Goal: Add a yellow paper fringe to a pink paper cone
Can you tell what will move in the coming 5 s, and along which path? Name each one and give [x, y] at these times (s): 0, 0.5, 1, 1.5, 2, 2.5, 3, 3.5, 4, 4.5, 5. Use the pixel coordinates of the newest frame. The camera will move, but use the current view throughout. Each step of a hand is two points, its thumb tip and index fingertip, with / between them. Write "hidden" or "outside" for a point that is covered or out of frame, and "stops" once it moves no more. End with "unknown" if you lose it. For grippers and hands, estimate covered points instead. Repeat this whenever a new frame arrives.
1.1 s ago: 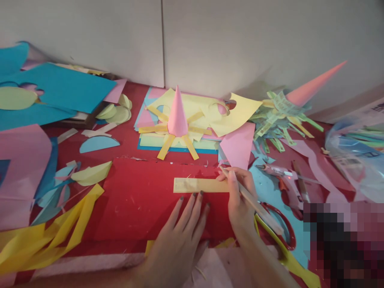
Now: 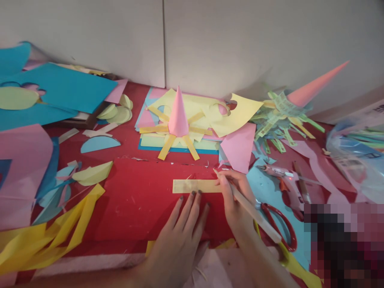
pale translucent pen: [246, 205] [242, 197] [238, 198] [238, 198] [239, 198] [241, 197] [242, 197] [244, 197] stops
right hand: [222, 180]/[221, 176] [216, 179]/[220, 192] [210, 183]/[216, 194] [212, 182]/[217, 194] [212, 184]/[216, 195] [214, 182]/[218, 194] [216, 181]/[220, 195] [218, 179]/[222, 195] [217, 179]/[221, 193] [218, 179]/[222, 194] [219, 179]/[223, 196]

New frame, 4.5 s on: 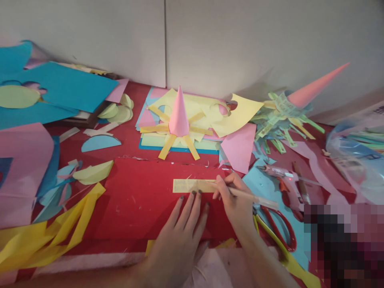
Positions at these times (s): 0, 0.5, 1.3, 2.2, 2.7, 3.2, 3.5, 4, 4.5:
pale translucent pen: [244, 195] [245, 196] [247, 196] [247, 196] [248, 195] [245, 210] [242, 197] stops
right hand: [218, 179]/[222, 194] [220, 179]/[223, 196] [221, 177]/[223, 194] [222, 178]/[225, 194] [224, 178]/[229, 194] [210, 188]/[214, 192] [210, 184]/[218, 197] stops

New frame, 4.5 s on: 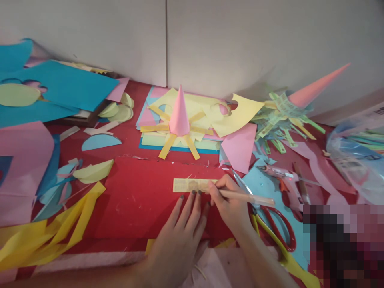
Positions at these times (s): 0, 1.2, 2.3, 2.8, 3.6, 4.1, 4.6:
right hand: [210, 184]/[217, 196] [212, 183]/[219, 197] [215, 180]/[221, 195] [216, 180]/[222, 195] [217, 181]/[222, 195] [218, 180]/[224, 195] [220, 180]/[224, 192]

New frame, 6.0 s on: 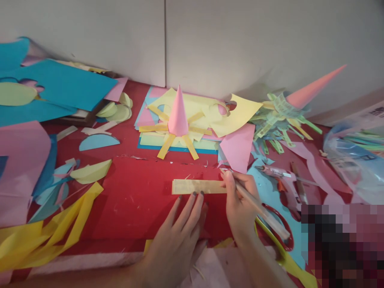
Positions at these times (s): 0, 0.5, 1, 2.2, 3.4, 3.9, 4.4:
pale translucent pen: [254, 202] [250, 200] [246, 197] [240, 194] [231, 200] [231, 203] [236, 195]
left hand: [206, 239]/[204, 207] [207, 238]/[206, 206] [207, 239]/[206, 209] [210, 241]/[201, 212] [203, 238]/[199, 217] [205, 236]/[200, 216] [206, 236]/[203, 209]
right hand: [228, 178]/[228, 178] [226, 176]/[225, 177] [228, 175]/[224, 169] [223, 174]/[218, 169] [213, 181]/[207, 170] [212, 181]/[206, 170] [222, 175]/[218, 161]

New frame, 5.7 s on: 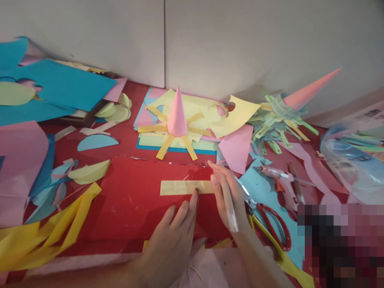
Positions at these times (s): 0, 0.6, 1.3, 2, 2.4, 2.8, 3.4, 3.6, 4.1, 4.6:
pale translucent pen: [228, 198] [226, 199] [240, 210] [234, 200] [246, 207] [239, 192] stops
right hand: [213, 179]/[211, 164] [212, 180]/[209, 165] [213, 184]/[203, 186] [217, 179]/[211, 163] [225, 180]/[215, 174] [212, 180]/[218, 190] [211, 180]/[215, 192] [213, 180]/[217, 191] [212, 180]/[216, 192] [214, 179]/[219, 192]

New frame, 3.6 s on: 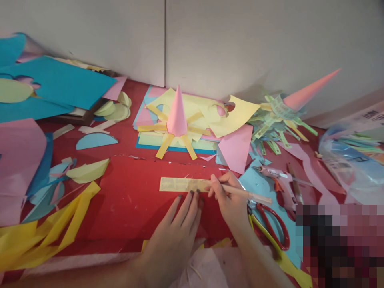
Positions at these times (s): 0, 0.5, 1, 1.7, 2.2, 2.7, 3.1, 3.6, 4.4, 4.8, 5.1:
pale translucent pen: [238, 192] [238, 192] [238, 191] [238, 191] [246, 193] [243, 192] [242, 192] [243, 192] stops
right hand: [213, 179]/[216, 190] [211, 180]/[215, 192] [214, 179]/[218, 192] [214, 178]/[219, 191] [221, 177]/[222, 185] [216, 177]/[220, 191] [215, 177]/[219, 191] [217, 177]/[221, 192] [218, 177]/[222, 192] stops

